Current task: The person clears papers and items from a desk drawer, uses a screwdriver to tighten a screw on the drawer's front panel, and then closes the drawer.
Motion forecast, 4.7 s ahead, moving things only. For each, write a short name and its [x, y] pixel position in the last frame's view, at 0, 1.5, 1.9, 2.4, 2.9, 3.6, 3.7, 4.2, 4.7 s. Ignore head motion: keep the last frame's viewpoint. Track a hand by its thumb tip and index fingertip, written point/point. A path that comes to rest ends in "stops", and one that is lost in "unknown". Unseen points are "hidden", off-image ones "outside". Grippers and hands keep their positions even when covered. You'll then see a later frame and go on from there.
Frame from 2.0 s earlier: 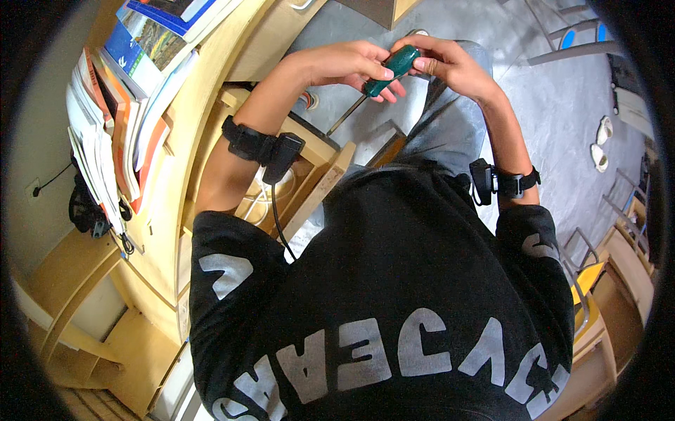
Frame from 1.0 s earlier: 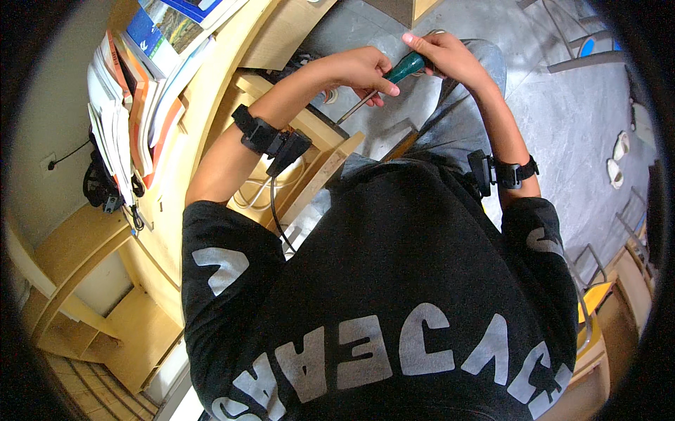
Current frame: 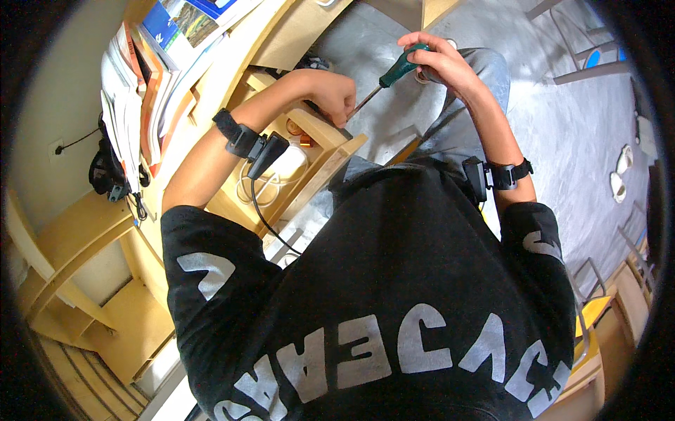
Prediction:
green-handled screwdriver: [387, 81] [359, 18] [201, 101] [178, 267] [220, 241] [237, 236] [237, 238] [243, 252] [246, 247]
left hand: [337, 124]/[334, 119] [267, 182]/[264, 179] [215, 248]/[222, 239] [258, 252]/[260, 234] [267, 247]/[266, 236] [276, 238]/[267, 232] [276, 238]/[267, 232] [258, 243]/[252, 230] [245, 254]/[235, 244]
right hand: [407, 42]/[402, 42] outside [105, 102]/[114, 68] [155, 283]/[149, 271] [202, 251]/[200, 248] [224, 240]/[222, 240] [225, 242]/[224, 243] [237, 257]/[238, 257] [239, 256]/[239, 254]

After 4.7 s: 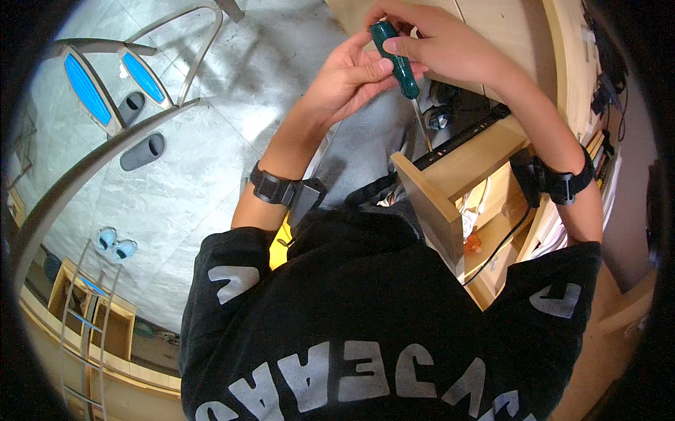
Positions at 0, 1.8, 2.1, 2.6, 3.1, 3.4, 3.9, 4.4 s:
green-handled screwdriver: [409, 89] [401, 93] [414, 76] [403, 46] [378, 51] [388, 49] [378, 56] [386, 72]
left hand: [387, 60]/[398, 24] [399, 75]/[419, 49] [428, 72]/[433, 52] [423, 98]/[421, 97] [395, 99]/[401, 98] [405, 106]/[405, 105] [412, 121]/[421, 105] [385, 60]/[393, 50]
right hand: [391, 44]/[377, 22] [380, 54]/[363, 57] [380, 34]/[397, 16] [367, 13]/outside [340, 37]/[338, 5] [354, 29]/outside [344, 26]/[340, 21] [350, 46]/[334, 34]

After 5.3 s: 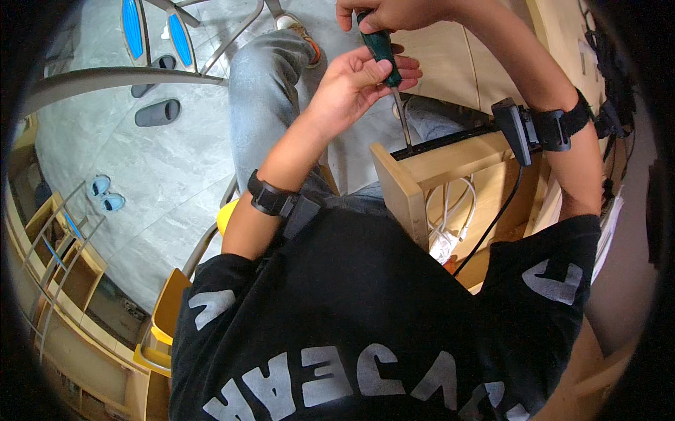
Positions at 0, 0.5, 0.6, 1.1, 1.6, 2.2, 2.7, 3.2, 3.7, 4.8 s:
green-handled screwdriver: [392, 79] [395, 81] [394, 80] [390, 79] [392, 81] [392, 81] [393, 81] [394, 79] [389, 79] [404, 67]
left hand: [387, 61]/[401, 57] [393, 62]/[399, 64] [374, 39]/[397, 41] [386, 50]/[393, 47] [392, 59]/[398, 48] [388, 57]/[401, 47] [384, 56]/[402, 47] [397, 59]/[400, 51] [394, 61]/[394, 51] [298, 101]/[307, 100]
right hand: [364, 32]/[352, 31] [361, 36]/[368, 29] [370, 37]/[372, 33] [353, 22]/[366, 13] [359, 41]/[380, 28] [366, 35]/[376, 31] [371, 36]/[372, 33] [367, 35]/[377, 28] [357, 35]/[366, 28] [384, 23]/[389, 21]

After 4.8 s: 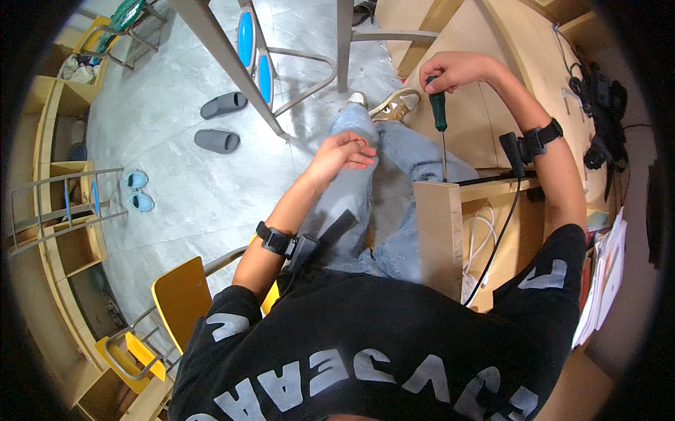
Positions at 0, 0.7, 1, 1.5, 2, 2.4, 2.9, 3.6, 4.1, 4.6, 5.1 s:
green-handled screwdriver: [441, 124] [429, 116] [429, 116] [434, 119] [434, 127] [436, 127] [434, 124] [433, 125] [434, 126] [430, 125] [429, 127]
left hand: [361, 140]/[367, 143] [324, 145]/[331, 145] [334, 142]/[340, 144] [374, 125]/[379, 126] [426, 102]/[438, 98] [432, 109]/[432, 97] [429, 103]/[429, 95] [424, 104]/[430, 100] [429, 105]/[433, 100] [421, 96]/[429, 93] [428, 110]/[427, 103]
right hand: [429, 90]/[433, 90] [419, 86]/[424, 83] [419, 84]/[422, 84] [422, 87]/[427, 89] [424, 90]/[414, 89] [416, 85]/[446, 89] [401, 84]/[430, 89] [408, 84]/[434, 88] [410, 83]/[436, 83] [417, 85]/[412, 86] [398, 79]/[420, 82]

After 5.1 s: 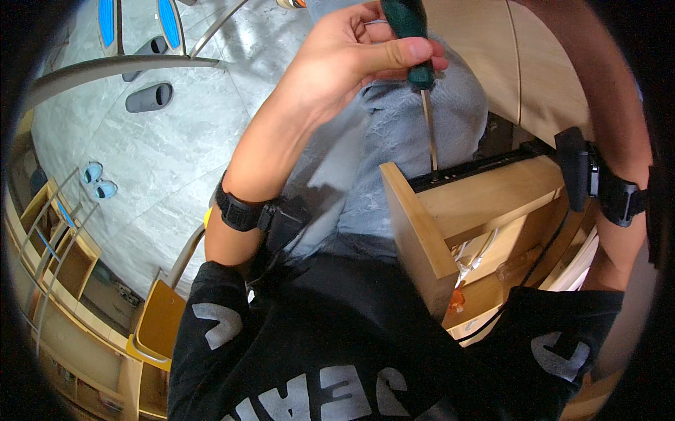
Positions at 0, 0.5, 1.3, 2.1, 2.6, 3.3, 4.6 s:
green-handled screwdriver: [421, 78] [423, 75] [435, 76] [407, 67] [416, 67] [423, 72] [417, 70]
left hand: [420, 41]/[415, 21] [406, 36]/[422, 17] [435, 35]/[436, 26] [411, 31]/[407, 15] outside [434, 19]/[434, 8] [387, 13]/[433, 10]
right hand: outside outside outside outside outside [362, 10]/outside outside

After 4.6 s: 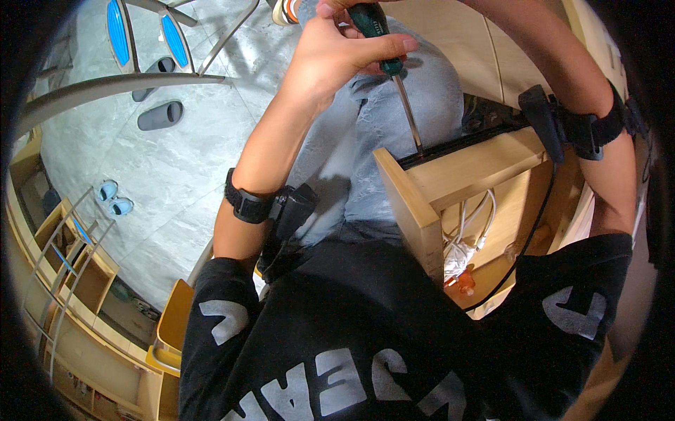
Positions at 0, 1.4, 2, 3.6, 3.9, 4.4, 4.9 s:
left hand: [354, 25]/[397, 14] [390, 54]/[401, 44] [370, 39]/[387, 41] [383, 40]/[384, 31] [372, 33]/[394, 18] [390, 41]/[395, 24] [389, 59]/[388, 49]
right hand: [344, 2]/outside [327, 2]/outside [331, 10]/outside [332, 7]/[348, 6] [332, 13]/[344, 16] [344, 4]/outside [351, 13]/[362, 4]

